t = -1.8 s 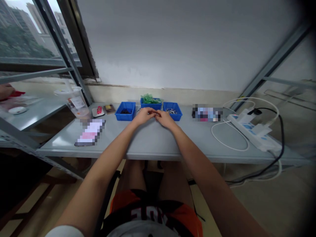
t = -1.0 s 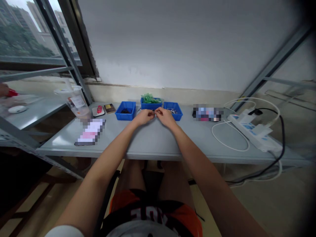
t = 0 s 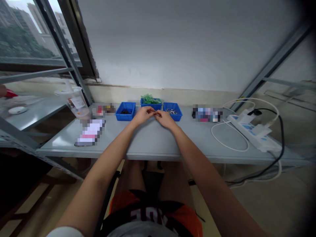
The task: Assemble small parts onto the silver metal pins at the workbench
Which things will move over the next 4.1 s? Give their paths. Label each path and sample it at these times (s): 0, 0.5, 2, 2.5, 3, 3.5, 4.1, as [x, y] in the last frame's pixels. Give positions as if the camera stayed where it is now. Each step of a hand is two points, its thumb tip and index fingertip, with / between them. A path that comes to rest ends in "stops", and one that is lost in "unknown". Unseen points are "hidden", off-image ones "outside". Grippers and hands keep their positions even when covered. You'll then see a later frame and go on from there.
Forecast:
left hand: [154, 113]/[155, 113] [152, 118]/[153, 118] [142, 109]/[143, 107] [151, 120]/[151, 116] [150, 120]/[150, 120] [148, 128]/[152, 121] [153, 121]/[152, 116]
right hand: [155, 115]/[154, 117] [156, 114]/[154, 114] [148, 122]/[148, 118] [152, 118]/[150, 116] [156, 112]/[156, 108] stops

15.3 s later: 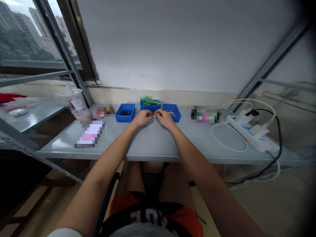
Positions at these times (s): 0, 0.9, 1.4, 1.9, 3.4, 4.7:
left hand: [151, 117]/[153, 117] [154, 113]/[156, 114] [153, 115]/[154, 115] [152, 117]/[154, 117] [150, 111]/[150, 111] [146, 116]/[142, 111]
right hand: [155, 114]/[154, 115] [155, 115]/[153, 118] [155, 113]/[154, 115] [155, 116]/[153, 116] [155, 115]/[154, 114] [154, 121]/[152, 121]

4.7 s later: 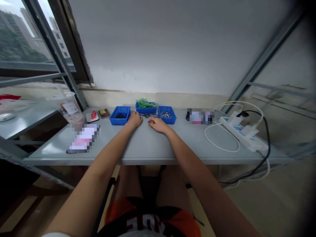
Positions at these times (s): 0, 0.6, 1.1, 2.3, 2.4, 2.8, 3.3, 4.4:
pile of silver and black assembled pins: [149, 116] [149, 116] [151, 116] [156, 117] [156, 116] [152, 121] [146, 119] [145, 122]
left hand: [142, 118]/[138, 113] [142, 116]/[139, 114] [147, 119]/[147, 115] [156, 122]/[159, 116] [156, 123]/[158, 116] [153, 126]/[154, 122] [145, 120]/[143, 116] [143, 126]/[143, 125]
right hand: [150, 123]/[148, 123] [149, 124]/[148, 123] [150, 123]/[148, 123] [153, 128]/[153, 131] [153, 128]/[153, 131] [153, 118]/[150, 119] [146, 120]/[149, 115] [147, 127]/[146, 128]

